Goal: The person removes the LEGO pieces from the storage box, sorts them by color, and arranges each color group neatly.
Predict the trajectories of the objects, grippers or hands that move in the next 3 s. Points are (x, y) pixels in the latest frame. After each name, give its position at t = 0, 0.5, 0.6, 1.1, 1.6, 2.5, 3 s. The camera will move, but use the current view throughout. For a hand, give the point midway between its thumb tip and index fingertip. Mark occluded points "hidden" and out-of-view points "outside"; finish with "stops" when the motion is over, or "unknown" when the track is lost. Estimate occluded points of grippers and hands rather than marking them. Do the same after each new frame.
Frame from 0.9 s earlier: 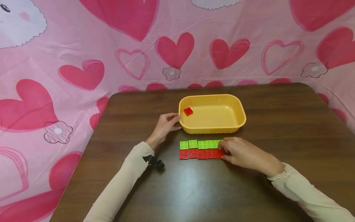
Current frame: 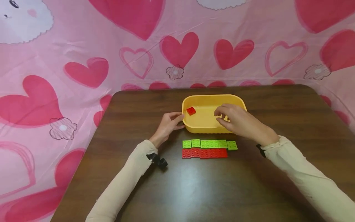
small red square LEGO piece: (191, 111) (191, 111) (191, 111) (189, 110) (194, 117) (210, 109) (232, 132)
right hand: (217, 120) (198, 110) (195, 110) (192, 115) (193, 120) (209, 107) (233, 133)

